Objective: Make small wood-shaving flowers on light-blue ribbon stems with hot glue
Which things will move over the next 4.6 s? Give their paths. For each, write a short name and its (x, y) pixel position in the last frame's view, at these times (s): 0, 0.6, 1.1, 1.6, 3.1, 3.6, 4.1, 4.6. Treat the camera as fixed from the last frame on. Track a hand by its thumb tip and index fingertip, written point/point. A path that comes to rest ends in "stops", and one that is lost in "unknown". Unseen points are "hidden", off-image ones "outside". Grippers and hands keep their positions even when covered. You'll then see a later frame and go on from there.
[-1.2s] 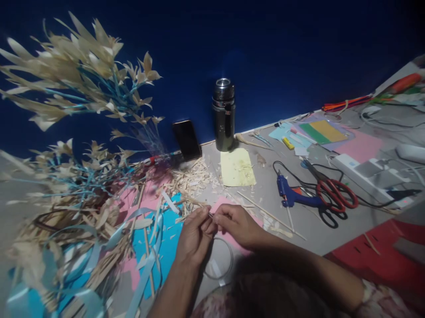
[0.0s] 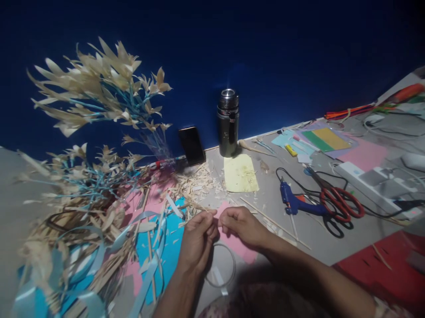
small pale wood shaving: (216, 219) (209, 212) (221, 219) (216, 222) (224, 217) (219, 218) (216, 219) (211, 219)
left hand: (215, 214)/(217, 215) (203, 208)/(203, 214) (221, 217)/(217, 221) (215, 213)/(219, 221) (219, 222)/(224, 222) (212, 215)/(213, 218) (209, 212)/(205, 218) (209, 212)/(204, 216)
right hand: (218, 219)/(222, 230) (227, 201)/(231, 215) (220, 219)/(220, 222) (217, 236)/(215, 216) (224, 224)/(223, 229) (220, 226)/(221, 229) (220, 218)/(227, 230) (216, 235)/(214, 216)

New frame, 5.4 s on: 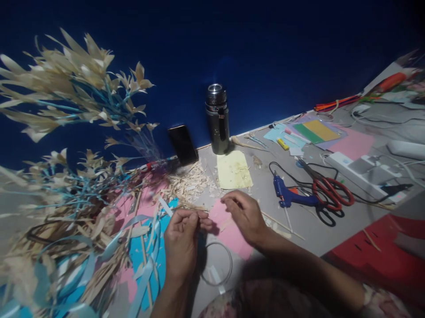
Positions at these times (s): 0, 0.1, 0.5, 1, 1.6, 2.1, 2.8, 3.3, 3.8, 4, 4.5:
small pale wood shaving: (203, 213) (203, 213) (203, 213) (208, 216) (208, 215) (205, 216) (215, 217) stops
left hand: (200, 212)/(197, 217) (201, 211)/(198, 217) (200, 211)/(197, 216) (203, 212)/(199, 216) (204, 212)/(199, 216) (204, 213)/(199, 218) (214, 225)/(219, 225) (212, 217)/(212, 218) (212, 217)/(214, 218) (215, 218)/(213, 219) (217, 218)/(216, 220)
right hand: (225, 201)/(221, 207) (224, 208)/(219, 207) (225, 215)/(216, 208) (218, 215)/(212, 221) (218, 218)/(213, 223) (218, 212)/(220, 219) (220, 218)/(223, 223) (216, 221)/(216, 228) (216, 221)/(214, 230) (219, 221)/(216, 228) (218, 222)/(218, 233)

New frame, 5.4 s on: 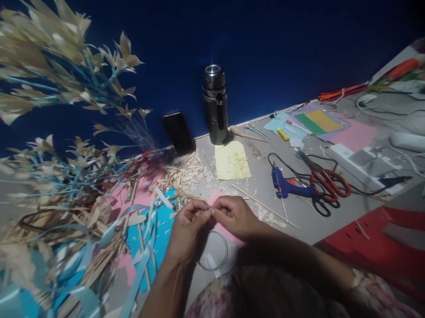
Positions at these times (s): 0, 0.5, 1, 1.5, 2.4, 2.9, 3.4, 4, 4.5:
small pale wood shaving: (211, 210) (213, 208) (209, 210) (207, 210) (207, 207) (202, 206) (212, 210) (199, 204) (208, 207)
left hand: (213, 211)/(206, 212) (210, 208)/(212, 212) (204, 206)/(206, 217) (205, 206)/(206, 215) (204, 206)/(205, 217) (201, 205)/(202, 213) (209, 212)/(215, 210) (196, 203)/(204, 203) (207, 207)/(211, 214)
right hand: (213, 211)/(213, 219) (217, 205)/(218, 215) (214, 205)/(218, 214) (206, 217)/(205, 195) (212, 208)/(207, 207) (218, 200)/(217, 207) (214, 208)/(215, 215) (217, 203)/(218, 209) (217, 205)/(218, 212)

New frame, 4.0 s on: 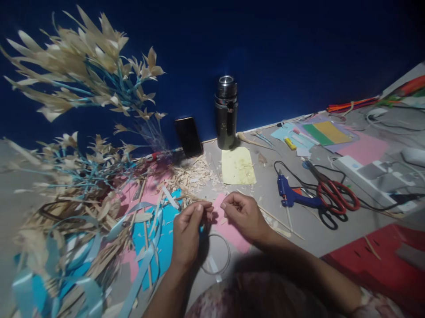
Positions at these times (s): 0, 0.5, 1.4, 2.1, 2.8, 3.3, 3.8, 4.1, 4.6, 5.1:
small pale wood shaving: (205, 205) (214, 209) (218, 213) (217, 213) (216, 212) (217, 214) (217, 211) (218, 212) (217, 213) (219, 218)
left hand: (203, 204)/(210, 205) (214, 209)/(216, 216) (218, 214)/(219, 222) (218, 214)/(218, 219) (219, 212)/(216, 212) (219, 214)/(218, 220) (218, 212)/(217, 219) (219, 213)/(218, 219) (222, 217)/(218, 220) (225, 221)/(224, 224)
right hand: (223, 206)/(224, 212) (222, 208)/(224, 214) (223, 211)/(218, 213) (228, 207)/(218, 204) (222, 210)/(215, 213) (222, 212)/(214, 215) (222, 211)/(215, 211) (219, 212)/(214, 213) (217, 214)/(216, 212) (218, 219)/(220, 219)

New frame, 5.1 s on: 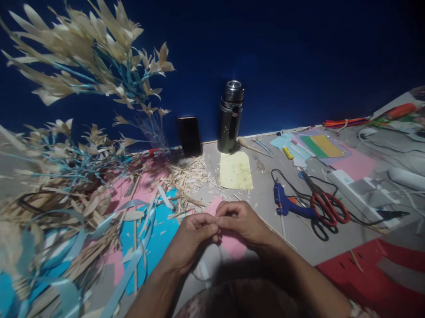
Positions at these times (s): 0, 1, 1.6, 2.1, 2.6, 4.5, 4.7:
small pale wood shaving: (216, 222) (216, 218) (214, 213) (216, 217) (201, 211) (207, 208) (208, 206)
left hand: (222, 226)/(220, 229) (218, 219)/(216, 227) (216, 214)/(215, 224) (219, 218)/(216, 216) (205, 206)/(203, 211) (210, 211)/(207, 208) (212, 210)/(208, 212)
right hand: (216, 223)/(217, 223) (214, 220)/(215, 217) (213, 211)/(215, 216) (216, 218)/(223, 210) (215, 213)/(213, 212) (209, 205)/(208, 200) (209, 206)/(208, 201)

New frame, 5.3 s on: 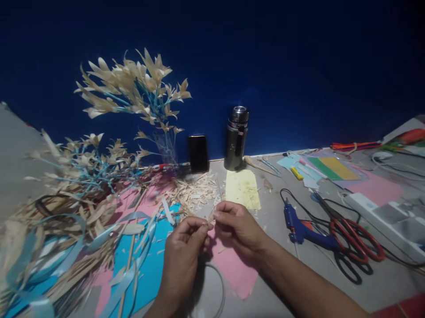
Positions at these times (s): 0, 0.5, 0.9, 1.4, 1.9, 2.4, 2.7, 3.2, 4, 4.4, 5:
blue hot glue gun: (299, 229) (299, 229) (299, 229) (299, 229) (299, 229) (299, 229) (299, 229) (299, 229) (305, 225) (295, 264) (287, 264)
small pale wood shaving: (211, 221) (212, 221) (210, 221) (209, 224) (210, 224) (210, 224) (211, 226) (214, 227) (218, 223) (227, 232) (235, 241)
left hand: (209, 222)/(206, 229) (210, 226)/(201, 224) (209, 224)/(206, 224) (208, 222)/(206, 234) (209, 223)/(207, 233) (209, 225)/(207, 232) (209, 228)/(210, 237) (213, 224)/(210, 234) (224, 224)/(215, 239) (223, 237)/(222, 245) (228, 247)/(230, 254)
right hand: (211, 215)/(218, 216) (212, 214)/(220, 215) (210, 221)/(217, 220) (209, 225)/(214, 220) (209, 225)/(216, 224) (210, 227)/(216, 224) (211, 229)/(217, 226) (225, 232)/(229, 236) (317, 232)/(307, 217) (312, 276)/(287, 261) (308, 292)/(277, 273)

